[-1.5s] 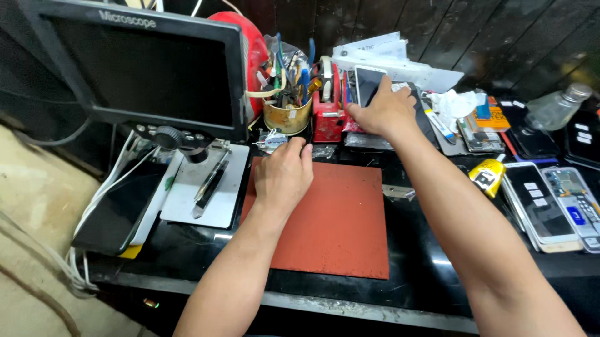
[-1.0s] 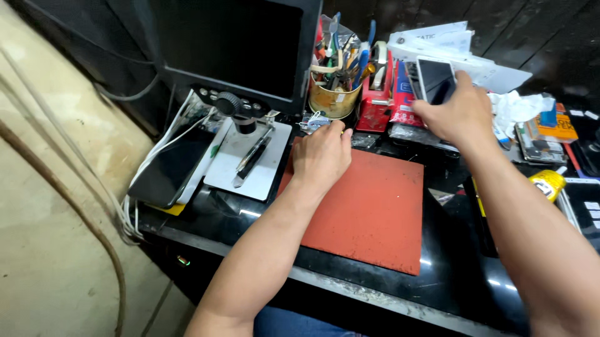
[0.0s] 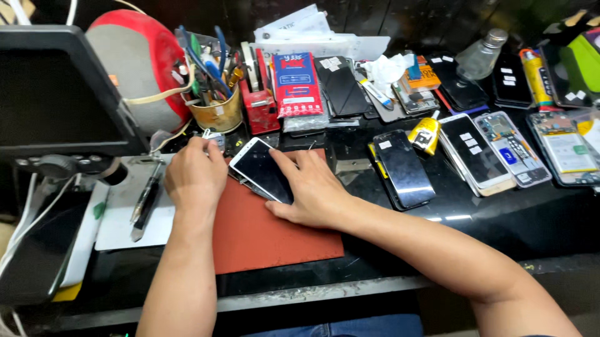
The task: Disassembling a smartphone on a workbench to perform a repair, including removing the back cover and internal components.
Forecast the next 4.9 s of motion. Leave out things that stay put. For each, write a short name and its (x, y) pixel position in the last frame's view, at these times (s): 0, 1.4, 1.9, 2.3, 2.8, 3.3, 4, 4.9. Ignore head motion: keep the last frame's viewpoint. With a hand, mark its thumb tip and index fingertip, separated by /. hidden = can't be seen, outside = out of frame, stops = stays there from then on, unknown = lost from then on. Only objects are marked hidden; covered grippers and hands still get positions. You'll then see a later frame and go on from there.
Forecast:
white phone screen assembly: (265, 173) (274, 177) (274, 177) (274, 177) (274, 177) (275, 174) (275, 161) (199, 200)
phone back cover: (251, 185) (261, 205) stops
slim brass-tipped screwdriver: (147, 192) hidden hidden hidden (343, 91) (283, 177) hidden (287, 177)
black-handled flat blade: (142, 217) (129, 228) hidden hidden hidden (139, 205) stops
left hand: (213, 145)/(209, 150) (163, 177)/(161, 173) (155, 202)/(145, 204) (237, 227)/(243, 204) (139, 196)/(134, 187) (194, 193)/(182, 188) (240, 175)/(245, 165) (192, 203)/(187, 196)

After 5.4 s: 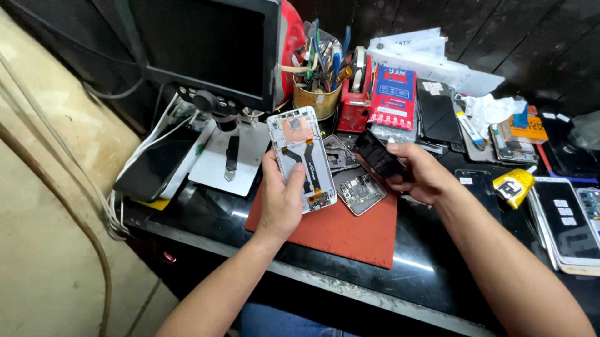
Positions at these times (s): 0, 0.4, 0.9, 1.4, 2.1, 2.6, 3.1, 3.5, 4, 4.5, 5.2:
white phone screen assembly: (302, 159) (322, 139) (335, 130) (340, 133) (342, 133) (346, 142) (313, 131) (304, 131) (301, 129) (303, 129) (325, 142)
black phone battery: (378, 154) (386, 133) (360, 145) (341, 149) (345, 144) (346, 152) (315, 141) (306, 139) (303, 138) (305, 137) (325, 153)
phone motherboard: (359, 191) (359, 191) (359, 191) (359, 191) (359, 191) (359, 191) (359, 191) (359, 191) (361, 189) (366, 186) (378, 129)
slim brass-tipped screwdriver: (371, 169) (380, 160) (393, 148) (384, 159) (388, 164) (387, 162) (403, 150) (376, 165) (380, 170) (391, 171) (441, 125)
left hand: (302, 166)/(293, 154) (326, 145)/(314, 129) (331, 150)/(325, 125) (333, 154)/(331, 126) (333, 149)/(334, 126) (335, 152)/(338, 130) (314, 140)/(305, 122) (299, 136)/(292, 118) (297, 134)/(289, 116) (299, 133)/(290, 115) (322, 148)/(317, 127)
right hand: (389, 138)/(377, 162) (404, 129)/(384, 136) (370, 152)/(367, 143) (357, 159)/(361, 147) (358, 158)/(371, 141) (363, 161)/(362, 160) (378, 144)/(375, 138) (363, 166)/(363, 151) (368, 193)/(361, 169) (379, 190)/(374, 176) (395, 131)/(402, 122)

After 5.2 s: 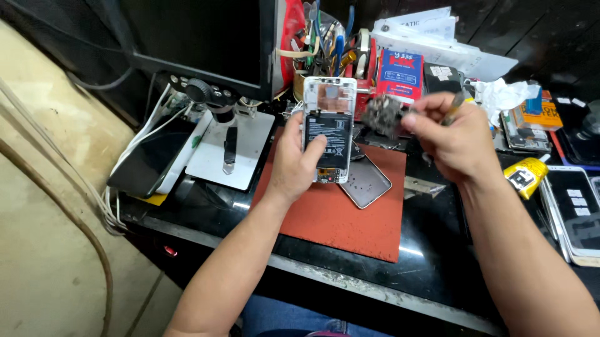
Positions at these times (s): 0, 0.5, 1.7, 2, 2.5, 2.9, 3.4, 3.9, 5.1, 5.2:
white phone screen assembly: (327, 130) (339, 135) (345, 137) (346, 137) (344, 140) (342, 147) (331, 163) (327, 157) (333, 150) (332, 150)
black phone battery: (327, 141) (338, 145) (342, 148) (344, 148) (343, 152) (341, 160) (332, 174) (330, 169) (333, 163) (333, 162)
phone motherboard: (384, 115) (364, 89) (357, 104) (358, 105) (355, 110) (352, 116) (337, 128) (330, 122) (332, 117) (332, 117)
slim brass-tipped screwdriver: (452, 110) (427, 88) (419, 93) (419, 94) (409, 99) (399, 107) (384, 120) (376, 123) (381, 118) (381, 118)
left hand: (324, 136)/(319, 114) (334, 142)/(332, 118) (338, 145)/(338, 119) (340, 146)/(339, 120) (339, 149)/(339, 123) (340, 139)/(336, 131) (329, 130)/(335, 135) (322, 123)/(328, 132) (320, 128)/(325, 135) (317, 130)/(324, 136)
right hand: (403, 118)/(409, 108) (380, 93)/(388, 82) (375, 98)/(380, 89) (373, 100)/(379, 89) (374, 107)/(378, 93) (371, 111)/(372, 101) (361, 121)/(360, 112) (345, 135)/(338, 130) (349, 123)/(344, 122) (349, 123)/(345, 121)

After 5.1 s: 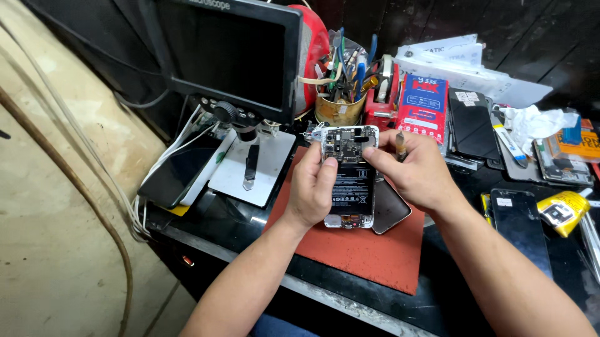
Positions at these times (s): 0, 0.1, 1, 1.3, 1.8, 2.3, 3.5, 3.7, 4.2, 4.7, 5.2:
white phone screen assembly: (350, 177) (349, 176) (346, 177) (344, 177) (342, 176) (344, 175) (344, 174) (344, 176) (353, 167) (353, 154) (356, 155)
black phone battery: (350, 189) (350, 188) (347, 189) (346, 189) (346, 189) (349, 189) (352, 191) (351, 189) (353, 180) (351, 167) (354, 168)
phone motherboard: (349, 146) (350, 145) (347, 147) (345, 146) (343, 146) (345, 148) (344, 148) (344, 146) (356, 133) (358, 120) (361, 123)
slim brass-tipped screwdriver: (400, 147) (401, 146) (395, 149) (395, 147) (388, 152) (388, 151) (378, 160) (383, 159) (404, 145) (427, 131) (422, 135)
left hand: (337, 155)/(342, 162) (335, 157)/(341, 163) (338, 156)/(338, 156) (341, 156)/(336, 156) (339, 155)/(337, 153) (342, 159)/(340, 154) (341, 163)/(338, 158) (341, 162)/(338, 159) (341, 160)/(349, 145) (340, 163)/(337, 133) (344, 167)/(341, 136)
right hand: (367, 150)/(363, 148) (368, 150)/(364, 148) (364, 152)/(360, 149) (362, 154)/(357, 151) (362, 159)/(358, 151) (360, 164)/(359, 154) (356, 161)/(357, 152) (361, 160)/(356, 153) (367, 146)/(366, 141) (396, 137)/(386, 129) (392, 144)/(389, 135)

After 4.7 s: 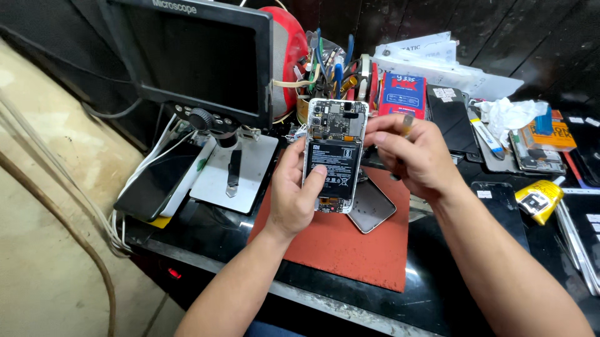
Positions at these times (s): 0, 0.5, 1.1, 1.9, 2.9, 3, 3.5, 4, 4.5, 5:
white phone screen assembly: (334, 155) (337, 156) (323, 183) (325, 183) (328, 182) (327, 182) (331, 183) (339, 178) (336, 179) (336, 182)
black phone battery: (332, 168) (335, 169) (329, 195) (332, 194) (336, 196) (336, 196) (333, 194) (339, 189) (337, 191) (337, 194)
phone motherboard: (337, 121) (340, 124) (321, 151) (324, 151) (326, 154) (326, 154) (333, 149) (340, 145) (336, 149) (334, 154)
slim brass-tipped screwdriver: (405, 129) (400, 133) (376, 149) (367, 158) (363, 166) (363, 166) (376, 149) (384, 145) (378, 156) (369, 167)
left hand: (321, 165)/(316, 135) (325, 169)/(320, 138) (326, 162)/(322, 150) (327, 166)/(322, 151) (330, 169)/(318, 164) (330, 168)/(320, 162) (336, 165)/(331, 151) (325, 161)/(334, 157) (317, 160)/(324, 161) (311, 162)/(315, 165)
right hand: (375, 137)/(365, 129) (372, 144)/(368, 134) (353, 158)/(348, 158) (348, 164)/(349, 157) (348, 166)/(347, 160) (350, 165)/(348, 160) (351, 152)/(350, 162) (355, 145)/(357, 160) (354, 152)/(359, 166) (347, 159)/(358, 169)

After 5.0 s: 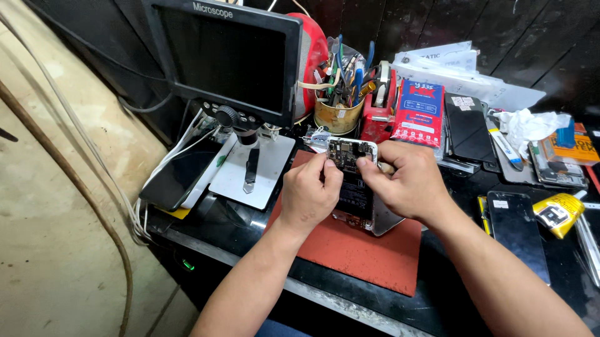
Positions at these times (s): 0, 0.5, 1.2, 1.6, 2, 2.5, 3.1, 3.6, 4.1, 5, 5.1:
white phone screen assembly: (352, 183) (380, 166) (393, 159) (387, 152) (386, 152) (380, 154) (376, 161) (377, 160) (377, 163) (378, 156) (378, 155)
black phone battery: (352, 194) (376, 178) (390, 172) (381, 163) (380, 162) (375, 165) (373, 172) (373, 171) (374, 173) (373, 167) (370, 165)
phone motherboard: (352, 154) (384, 133) (399, 124) (397, 115) (397, 116) (390, 119) (384, 127) (385, 126) (385, 128) (388, 122) (391, 121)
slim brass-tipped screwdriver: (385, 168) (409, 156) (445, 137) (442, 126) (439, 129) (435, 128) (429, 129) (432, 129) (435, 129) (438, 128) (440, 130)
left hand: (329, 162)/(332, 165) (319, 155)/(341, 144) (346, 190)/(350, 180) (349, 190)/(346, 177) (348, 186)/(344, 173) (351, 172)/(349, 153) (356, 171)/(356, 153) (356, 171)/(356, 153) (357, 173)/(358, 155) stops
right hand: (364, 160)/(374, 171) (399, 138)/(401, 151) (417, 131)/(422, 149) (416, 121)/(420, 142) (419, 122)/(421, 141) (409, 128)/(411, 143) (399, 131)/(403, 143) (399, 133)/(401, 143) (399, 132)/(398, 142) (403, 130)/(401, 139) (404, 131)/(402, 140)

